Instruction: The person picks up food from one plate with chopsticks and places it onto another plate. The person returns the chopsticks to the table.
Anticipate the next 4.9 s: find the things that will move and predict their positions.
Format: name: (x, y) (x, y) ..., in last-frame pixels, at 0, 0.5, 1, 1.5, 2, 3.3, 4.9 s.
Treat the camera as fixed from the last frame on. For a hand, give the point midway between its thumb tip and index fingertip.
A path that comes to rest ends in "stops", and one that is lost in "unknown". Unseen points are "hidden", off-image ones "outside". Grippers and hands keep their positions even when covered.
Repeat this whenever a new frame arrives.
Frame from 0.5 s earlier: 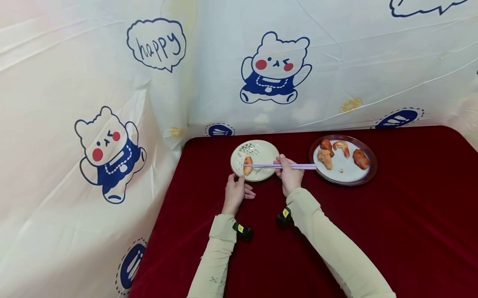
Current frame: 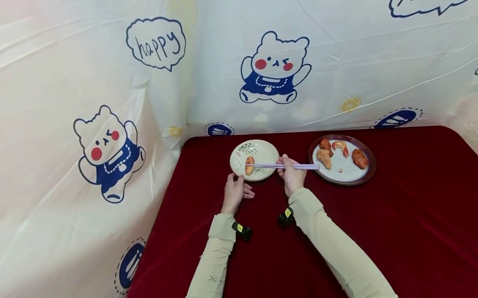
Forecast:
pair of lavender chopsticks: (282, 166) (285, 166) (294, 162) (311, 161) (326, 164) (384, 171) (388, 181)
golden-orange chicken wing: (249, 166) (251, 165) (256, 157) (269, 152) (282, 151) (332, 151) (342, 166)
right hand: (275, 156) (277, 156) (287, 151) (305, 150) (321, 152) (381, 157) (383, 167)

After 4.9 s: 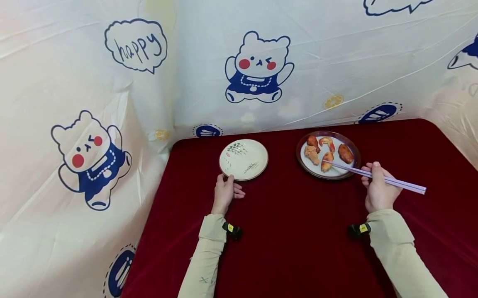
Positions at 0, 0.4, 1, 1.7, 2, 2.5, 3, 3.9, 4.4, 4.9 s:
pair of lavender chopsticks: (371, 175) (373, 175) (378, 175) (377, 175) (381, 174) (361, 172) (350, 170) (356, 172) (314, 189) (305, 199)
right hand: (366, 161) (368, 160) (372, 160) (372, 160) (372, 159) (348, 157) (338, 158) (342, 159) (295, 183) unknown

